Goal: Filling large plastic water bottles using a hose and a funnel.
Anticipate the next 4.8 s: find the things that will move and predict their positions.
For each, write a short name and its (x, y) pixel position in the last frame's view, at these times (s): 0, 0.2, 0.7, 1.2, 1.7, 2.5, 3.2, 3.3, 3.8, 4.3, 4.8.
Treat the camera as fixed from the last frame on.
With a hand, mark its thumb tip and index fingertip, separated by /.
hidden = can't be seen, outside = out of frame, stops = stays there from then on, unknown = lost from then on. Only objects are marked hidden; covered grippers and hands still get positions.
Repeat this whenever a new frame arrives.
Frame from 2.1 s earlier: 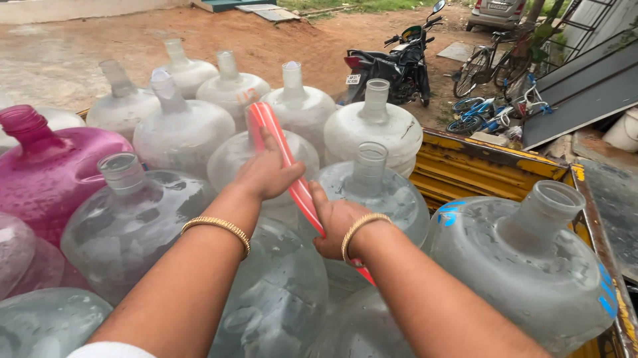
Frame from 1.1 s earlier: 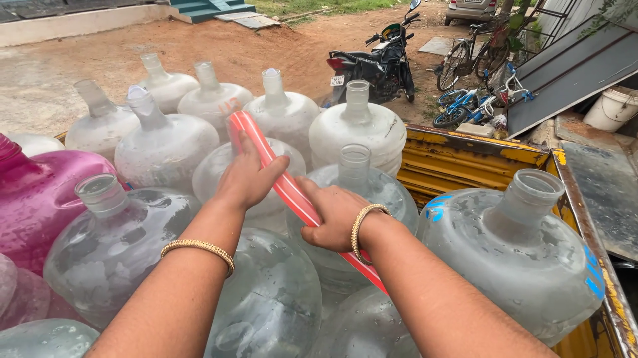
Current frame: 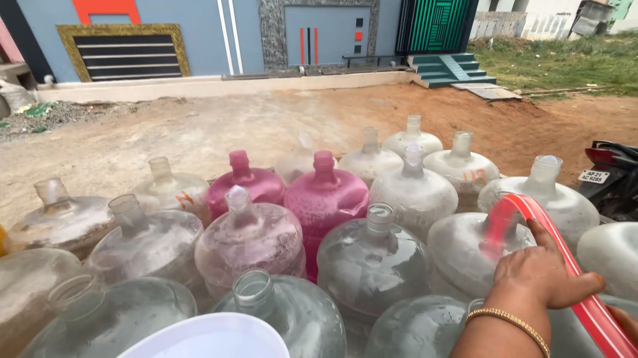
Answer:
red hose with white stripes: (563, 254) (574, 266) (581, 261) (600, 271) (600, 281) (616, 308) (617, 307) (614, 309) (621, 309) (621, 312) (619, 314)
left hand: (600, 287)/(520, 220) (608, 293)/(526, 223) (616, 288)/(532, 221) (628, 290)/(541, 221) (622, 286)/(543, 215) (615, 278)/(545, 215) (617, 278)/(546, 213) stops
right hand: (611, 317)/(609, 283) (579, 270)/(557, 260) outside/(600, 287) unknown

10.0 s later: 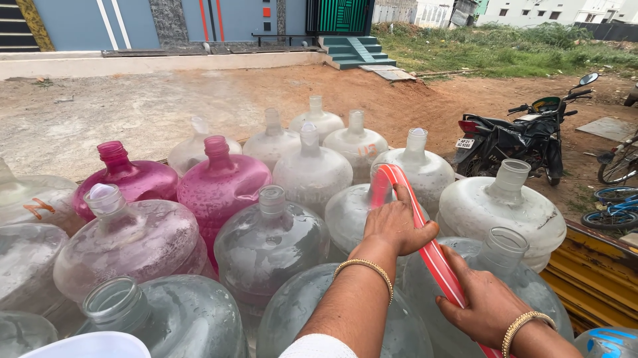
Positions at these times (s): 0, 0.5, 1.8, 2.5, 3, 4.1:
red hose with white stripes: (432, 254) (431, 253) (442, 250) (415, 248) stops
left hand: (430, 229)/(388, 184) (430, 228)/(388, 185) (443, 228)/(404, 181) (408, 210)/(380, 174) (411, 214)/(381, 177) (416, 218)/(382, 181)
right hand: (438, 303)/(443, 242) (440, 303)/(445, 231) (445, 298)/(452, 238) (437, 298)/(428, 225) (436, 298)/(428, 227) (435, 302)/(430, 235)

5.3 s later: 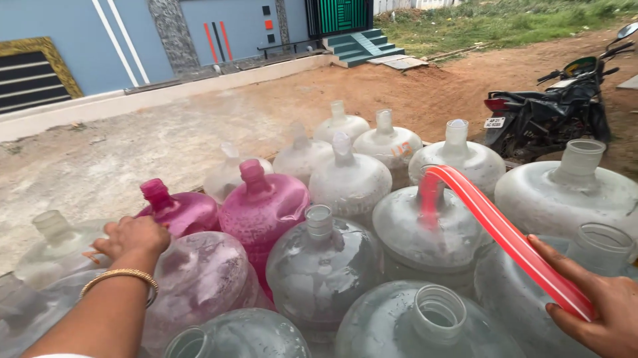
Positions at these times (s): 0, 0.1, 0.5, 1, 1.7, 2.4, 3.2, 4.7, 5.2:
red hose with white stripes: (503, 231) (498, 230) (492, 235) (502, 237) (472, 230) (476, 240) (477, 240) (456, 216) (458, 221)
small whitish plastic bottle cover: hidden hidden (143, 219) (394, 229) (424, 244) (461, 262) (455, 258) (438, 202) (453, 184)
left hand: (164, 223)/(148, 224) (160, 231)/(143, 232) (142, 224)/(136, 224) (395, 179)/(386, 195) (456, 204)/(430, 202) (480, 212)/(455, 224) (481, 211)/(453, 228) (443, 174)/(422, 174) (456, 182)/(418, 179)
right hand: (546, 307)/(538, 239) (548, 311)/(539, 242) (551, 320)/(541, 252) (542, 311)/(531, 236) (509, 303)/(493, 223) (508, 301)/(489, 223) (506, 298)/(491, 221) (501, 285)/(483, 209) unknown

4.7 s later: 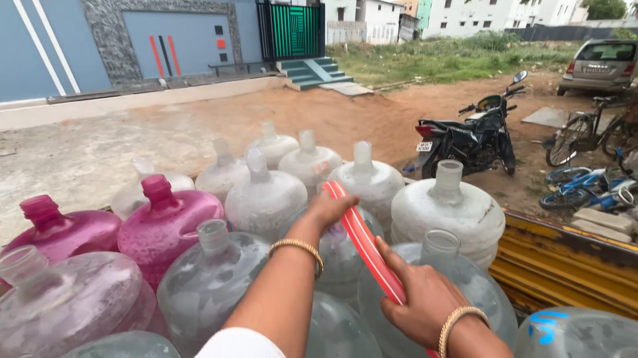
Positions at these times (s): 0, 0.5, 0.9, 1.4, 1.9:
red hose with white stripes: (364, 242) (371, 245) (367, 162) (124, 257) (120, 339)
small whitish plastic bottle cover: (336, 231) (339, 224) (345, 211) (98, 274) outside
left hand: (356, 201)/(341, 201) (367, 209)/(337, 206) (325, 92)/(320, 147) (105, 210)/(105, 225) (91, 294)/(54, 307)

